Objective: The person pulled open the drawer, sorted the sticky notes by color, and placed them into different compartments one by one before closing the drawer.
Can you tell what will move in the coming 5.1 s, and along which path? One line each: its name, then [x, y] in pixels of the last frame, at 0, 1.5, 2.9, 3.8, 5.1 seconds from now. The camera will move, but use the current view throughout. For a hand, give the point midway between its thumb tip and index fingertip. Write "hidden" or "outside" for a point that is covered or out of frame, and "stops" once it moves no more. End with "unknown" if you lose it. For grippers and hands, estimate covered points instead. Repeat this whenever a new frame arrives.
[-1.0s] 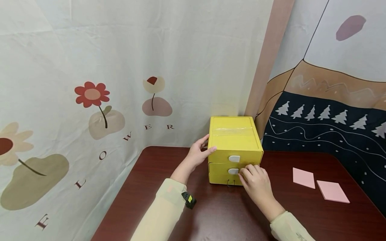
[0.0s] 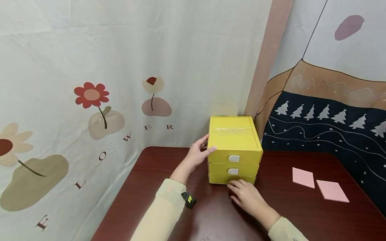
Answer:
yellow drawer with wire pull: [227, 180] [227, 181] [229, 186] [230, 191] [232, 195]
right hand: [224, 192] [227, 188] [228, 197] [229, 204] [229, 212]

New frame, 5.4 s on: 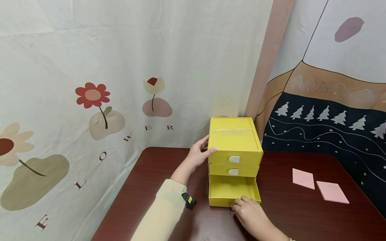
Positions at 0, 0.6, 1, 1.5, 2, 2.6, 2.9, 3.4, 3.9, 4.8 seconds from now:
right hand: [229, 213] [228, 212] [228, 208] [241, 196] [259, 185] [270, 182] [273, 181] [283, 177] [290, 174] unknown

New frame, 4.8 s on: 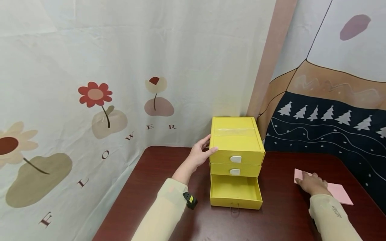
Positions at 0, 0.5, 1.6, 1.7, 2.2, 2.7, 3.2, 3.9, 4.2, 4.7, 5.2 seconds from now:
pink sticky note pad: [302, 178] [299, 177] [298, 180] [298, 180] [297, 179] [296, 181] [295, 180] [289, 181] [284, 182] [278, 184] [269, 187]

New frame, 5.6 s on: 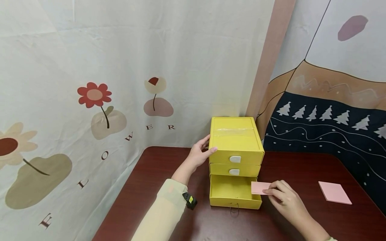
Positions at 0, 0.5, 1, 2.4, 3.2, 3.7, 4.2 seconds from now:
pink sticky note pad: [261, 188] [255, 189] [250, 188] [243, 185] stops
right hand: [261, 194] [254, 195] [249, 193] [242, 188] stops

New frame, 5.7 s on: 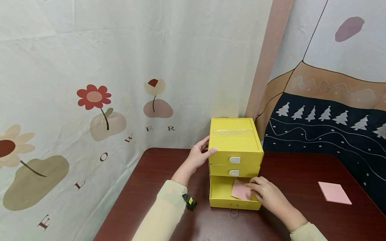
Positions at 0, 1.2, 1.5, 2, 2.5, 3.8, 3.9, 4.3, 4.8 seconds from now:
pink sticky note pad: [335, 193] [335, 193] [335, 193] [335, 193] [335, 193] [330, 189] stops
right hand: [244, 190] [283, 180] [293, 180] [308, 178] [321, 184] [332, 199] stops

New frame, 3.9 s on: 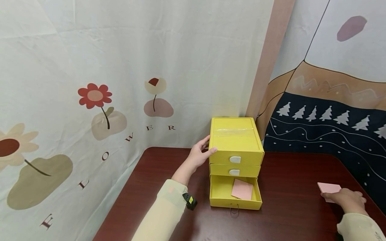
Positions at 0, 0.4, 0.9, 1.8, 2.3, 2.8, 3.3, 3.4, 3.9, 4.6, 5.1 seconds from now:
pink sticky note pad: [330, 189] [330, 190] [328, 189] [323, 187] [317, 185] [307, 181] [300, 178] [297, 177] [288, 177] [277, 181] [268, 183]

